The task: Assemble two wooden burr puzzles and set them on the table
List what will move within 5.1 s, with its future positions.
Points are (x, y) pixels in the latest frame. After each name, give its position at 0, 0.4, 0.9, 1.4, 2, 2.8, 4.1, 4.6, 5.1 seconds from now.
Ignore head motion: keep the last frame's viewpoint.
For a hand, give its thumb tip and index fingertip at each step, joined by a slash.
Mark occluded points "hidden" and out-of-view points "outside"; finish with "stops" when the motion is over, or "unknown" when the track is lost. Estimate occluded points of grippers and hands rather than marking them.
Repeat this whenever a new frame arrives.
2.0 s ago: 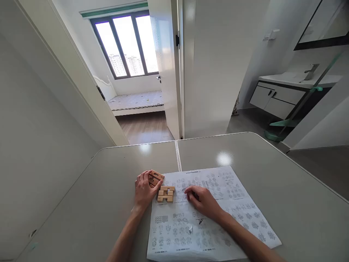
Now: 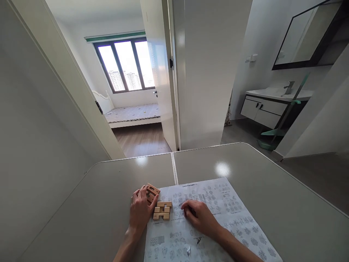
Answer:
dark wooden slotted puzzle piece: (154, 188) (154, 188) (153, 189) (153, 189) (153, 186) (200, 233) (183, 212) (184, 212) (185, 208)
dark wooden notched puzzle piece: (150, 197) (150, 197) (150, 198) (150, 198) (147, 199) (186, 241) (169, 218) (168, 215) (172, 211)
dark wooden notched puzzle piece: (152, 192) (152, 192) (151, 193) (151, 194) (150, 192) (192, 236) (176, 215) (176, 214) (177, 219)
left hand: (156, 194)/(149, 185) (158, 194)/(149, 185) (158, 195)/(148, 185) (158, 195)/(148, 186) (156, 194)/(147, 182) (203, 256)/(199, 220) (181, 232)/(177, 197) (174, 232)/(171, 204) (178, 230)/(174, 202)
right hand: (187, 210)/(181, 212) (187, 210)/(182, 212) (188, 210)/(182, 212) (188, 211)/(182, 212) (188, 209)/(182, 212) (192, 195)/(188, 199) (185, 227)/(178, 200) (185, 229)/(180, 202) (183, 222)/(183, 197)

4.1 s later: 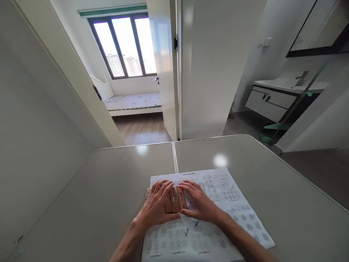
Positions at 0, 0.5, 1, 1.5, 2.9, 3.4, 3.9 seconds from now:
dark wooden slotted puzzle piece: (182, 198) (182, 198) (183, 195) stops
dark wooden notched puzzle piece: (167, 203) (167, 200) (171, 197) hidden (173, 190) (175, 192) (176, 193)
left hand: (178, 215)/(176, 184) (172, 216)/(170, 190) (176, 213)/(173, 188) unknown
right hand: (183, 211)/(177, 187) (183, 213)/(179, 189) (182, 207)/(182, 184) (182, 205)/(182, 184) (183, 205)/(184, 181) stops

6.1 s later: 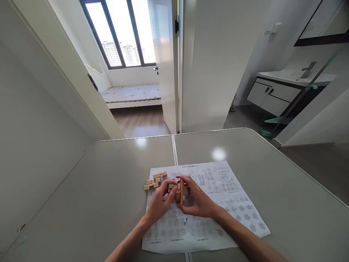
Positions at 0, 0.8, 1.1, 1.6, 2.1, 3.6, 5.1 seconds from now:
dark wooden slotted puzzle piece: (182, 192) (182, 192) (177, 186) (172, 180) (172, 179) (182, 185) hidden
dark wooden notched puzzle piece: (178, 189) (178, 189) (176, 184) (170, 179) (170, 179) (178, 185) (180, 188)
dark wooden notched puzzle piece: (178, 197) (178, 197) (178, 197) (178, 193) (179, 191) (188, 178) (184, 186)
left hand: (176, 188)/(177, 186) (177, 188)/(177, 185) (171, 183)/(173, 182) (165, 178)/(168, 178) (165, 178)/(167, 177) (176, 187)/(175, 188) (177, 189)/(179, 188)
right hand: (181, 206)/(177, 177) (181, 206)/(177, 178) (181, 205)/(180, 175) (179, 200)/(178, 184) (180, 202)/(178, 192) (186, 187)/(191, 172) (186, 200)/(185, 175)

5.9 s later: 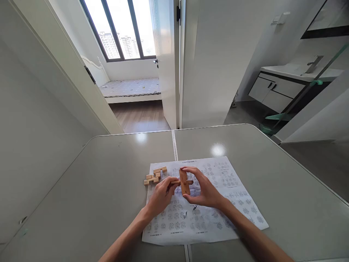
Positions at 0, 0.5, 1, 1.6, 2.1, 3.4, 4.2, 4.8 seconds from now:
dark wooden slotted puzzle piece: (184, 183) (184, 183) (184, 179) (185, 177) (185, 178) (194, 174) (217, 155) (219, 154)
dark wooden notched puzzle piece: (182, 183) (182, 182) (182, 182) (183, 179) (184, 181) (191, 176) (219, 158) (221, 157)
dark wooden notched puzzle piece: (184, 183) (184, 183) (184, 184) (183, 182) (184, 183) (192, 179) (218, 158) (220, 156)
left hand: (177, 185)/(179, 183) (176, 184)/(178, 182) (174, 183)/(176, 177) (177, 189)/(178, 172) (176, 189)/(179, 172) (177, 188)/(181, 174) (177, 189)/(182, 178) (177, 189)/(183, 181)
right hand: (186, 195)/(182, 171) (186, 196)/(180, 173) (184, 196)/(182, 171) (183, 192)/(184, 171) (182, 193)/(184, 171) (184, 188)/(191, 161) (208, 157)/(222, 149) (210, 156)/(224, 150)

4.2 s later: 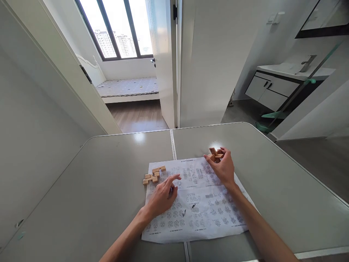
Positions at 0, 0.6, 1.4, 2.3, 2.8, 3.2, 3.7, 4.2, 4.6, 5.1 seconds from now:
light wooden notched block: (159, 170) (159, 170) (159, 170) (159, 170) (159, 170) (159, 170) (159, 169) (175, 179) (180, 184) (181, 184)
light wooden notched block: (152, 175) (152, 175) (152, 175) (152, 175) (152, 175) (152, 175) (153, 175) (169, 186) (173, 190) (174, 190)
light wooden notched block: (150, 180) (150, 180) (150, 180) (150, 180) (150, 180) (150, 180) (154, 180) (169, 192) (173, 196) (172, 197)
left hand: (176, 188)/(181, 177) (176, 188)/(181, 179) (176, 188)/(182, 180) (172, 183)/(178, 182) (160, 175)/(158, 163) (159, 183)/(158, 167) (161, 180)/(158, 169) (176, 197)/(174, 179) (181, 202)/(179, 184) (181, 205)/(180, 180)
right hand: (206, 156)/(220, 147) (208, 154)/(222, 148) (213, 151)/(222, 151) (224, 148)/(230, 146) (203, 160)/(202, 163) (196, 167)/(194, 169) (194, 169)/(193, 172) (192, 170)/(192, 173) (187, 179)/(187, 180) (183, 187)/(182, 183)

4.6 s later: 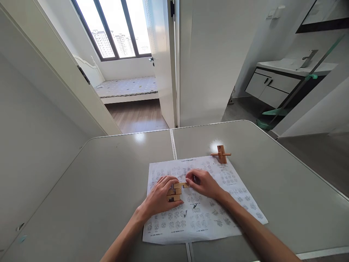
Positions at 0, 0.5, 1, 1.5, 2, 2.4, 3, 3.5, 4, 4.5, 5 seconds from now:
light wooden notched block: (181, 185) (181, 185) (181, 180) (181, 178) (182, 179) (180, 184) (172, 172) (171, 172) (172, 174) (169, 176) (172, 182)
light wooden notched block: (173, 198) (173, 198) (173, 197) (173, 197) (173, 197) (173, 197) (173, 197) (172, 198) (171, 200) (178, 181) (175, 188)
left hand: (182, 203)/(180, 184) (182, 206)/(181, 181) (169, 189)/(170, 186) (170, 187)/(170, 185) (169, 179)/(169, 181) (179, 189)/(175, 185) (165, 172)/(166, 183) (166, 172)/(168, 177) (166, 173)/(168, 177) (167, 173)/(168, 176) (171, 177)/(174, 182)
right hand: (188, 180)/(187, 181) (184, 188)/(183, 184) (184, 183)/(183, 181) (184, 181)/(183, 179) (185, 176)/(184, 175) (183, 176)/(183, 178) (179, 190)/(183, 191) (177, 203)/(176, 195) (177, 201)/(174, 196) (182, 183)/(180, 178) (182, 186)/(178, 183)

